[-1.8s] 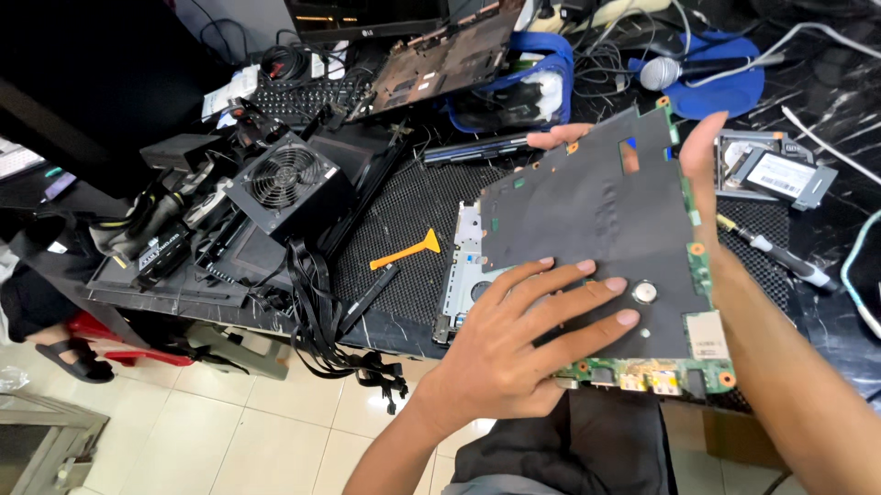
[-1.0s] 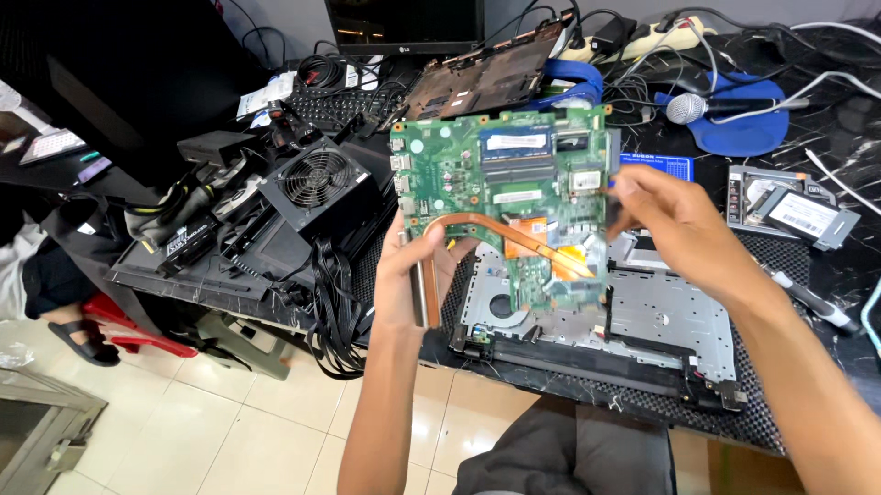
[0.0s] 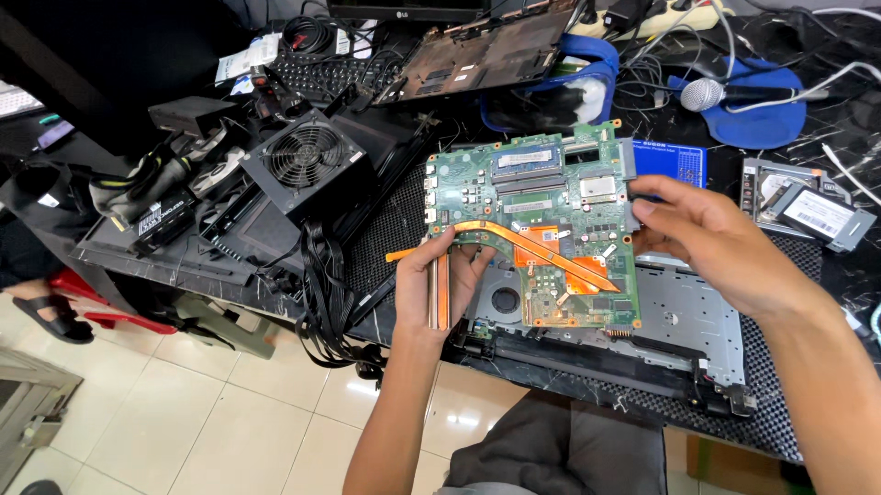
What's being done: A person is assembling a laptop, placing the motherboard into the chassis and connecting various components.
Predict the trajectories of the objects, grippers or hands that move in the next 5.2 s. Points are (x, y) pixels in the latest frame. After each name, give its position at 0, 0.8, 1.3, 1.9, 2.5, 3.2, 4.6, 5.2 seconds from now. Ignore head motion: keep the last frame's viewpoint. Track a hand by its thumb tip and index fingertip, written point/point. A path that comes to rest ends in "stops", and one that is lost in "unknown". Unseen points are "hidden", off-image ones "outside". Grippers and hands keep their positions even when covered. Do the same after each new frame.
green laptop motherboard with copper heat pipe: (534, 227) (538, 222) (535, 219) (520, 228) (533, 223) (531, 224) (530, 259) (539, 260)
left hand: (456, 230)/(463, 228) (450, 200)/(452, 218) (452, 206)/(482, 214) (451, 215)/(464, 221) (469, 204)/(473, 209) (464, 205)/(473, 212) (468, 226)/(469, 225) (474, 229)/(474, 227)
right hand: (637, 211)/(621, 195) (631, 209)/(622, 194) (628, 210)/(606, 199) (630, 286)/(630, 269) (604, 278)/(623, 286) (624, 274)/(625, 269) (616, 257)/(637, 216) (609, 256)/(631, 215)

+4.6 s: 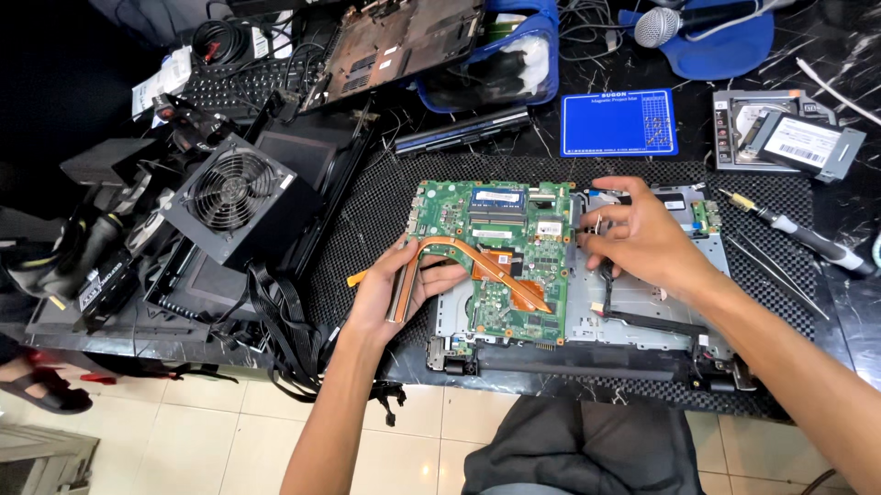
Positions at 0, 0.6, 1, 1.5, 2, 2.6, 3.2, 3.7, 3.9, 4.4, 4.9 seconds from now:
left hand: (419, 240)/(425, 231) (425, 242)/(430, 232) (422, 241)/(450, 238) (423, 236)/(451, 239) (429, 238)/(456, 239) (429, 238)/(453, 232) (430, 238)/(455, 234) (432, 239)/(435, 230) stops

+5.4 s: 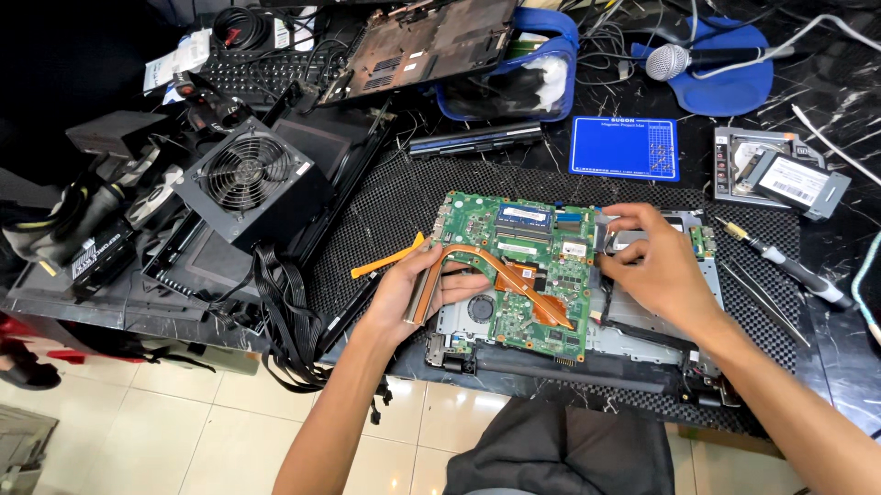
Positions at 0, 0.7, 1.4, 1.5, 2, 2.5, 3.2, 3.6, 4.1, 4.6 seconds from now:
left hand: (442, 247)/(440, 238) (446, 252)/(465, 259) (439, 257)/(460, 260) (441, 258)/(433, 246) (449, 255)/(439, 245) (454, 259)/(442, 251) (450, 262)/(444, 241) (449, 260)/(442, 231) stops
right hand: (602, 261)/(610, 216) (611, 212)/(600, 204) (596, 274)/(604, 250) (594, 281)/(605, 248) (613, 264)/(617, 228) (615, 264)/(613, 220) (611, 263)/(603, 229) stops

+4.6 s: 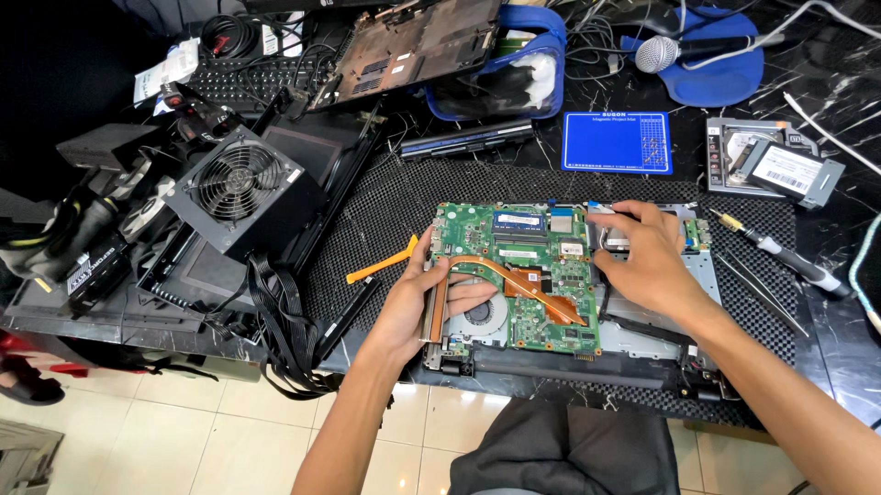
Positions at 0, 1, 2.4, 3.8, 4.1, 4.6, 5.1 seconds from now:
left hand: (440, 260)/(433, 229) (442, 257)/(433, 234) (441, 263)/(434, 242) (442, 262)/(438, 245) (445, 263)/(439, 245) (436, 260)/(426, 231) (499, 216)/(480, 194)

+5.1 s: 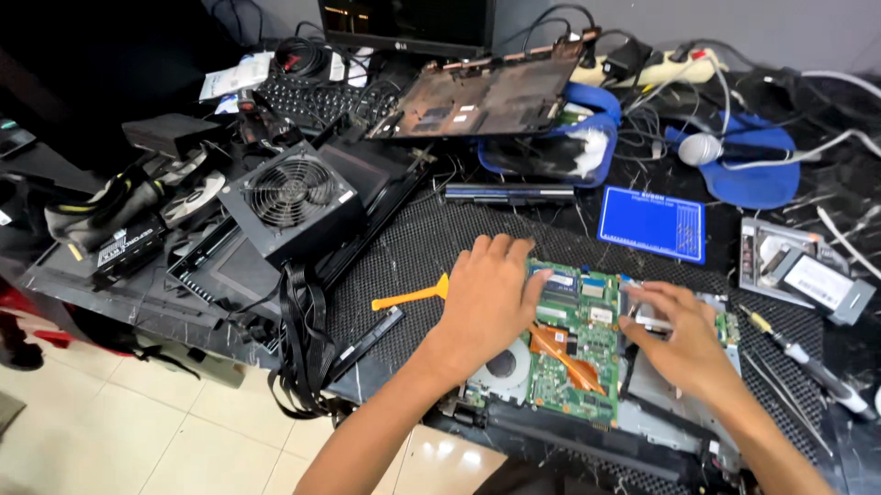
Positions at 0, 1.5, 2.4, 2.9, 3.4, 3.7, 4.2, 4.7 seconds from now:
green laptop motherboard with copper heat pipe: (542, 334) (557, 286) (556, 290) (555, 305) (559, 320) (553, 325) (547, 326) (546, 326)
left hand: (545, 272)/(528, 247) (557, 225)/(564, 219) (528, 216)/(566, 218) (523, 226)/(560, 224) (515, 243)/(540, 240) (534, 258)/(546, 249) (518, 252)/(529, 246) (514, 252)/(519, 251)
right hand: (623, 320)/(623, 293) (619, 276)/(569, 253) (599, 275)/(571, 232) (628, 248)/(611, 224) (607, 321)/(604, 265) (617, 303)/(618, 267) (616, 295)/(612, 270) (594, 265)/(584, 260)

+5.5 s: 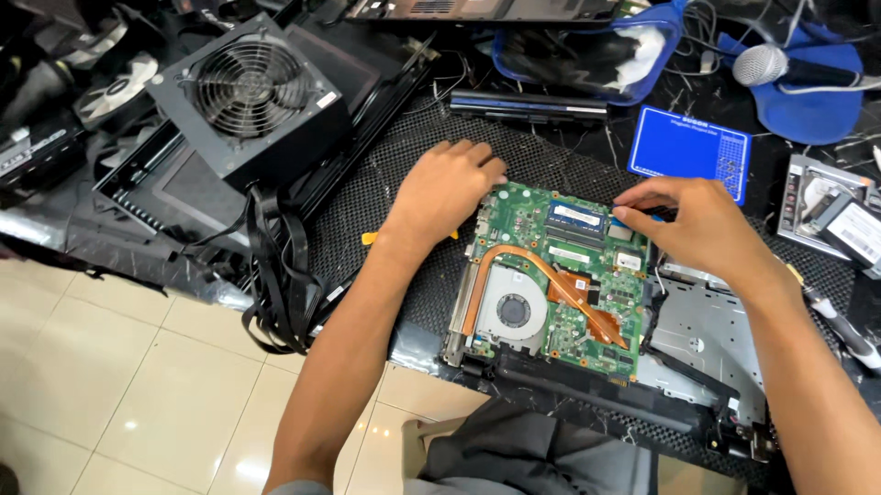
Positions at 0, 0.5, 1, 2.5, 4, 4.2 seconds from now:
left hand: (499, 180)/(489, 178) (519, 187)/(498, 184) (521, 188)/(500, 181) (525, 187)/(506, 181) (526, 191)/(516, 181) (526, 191)/(516, 181)

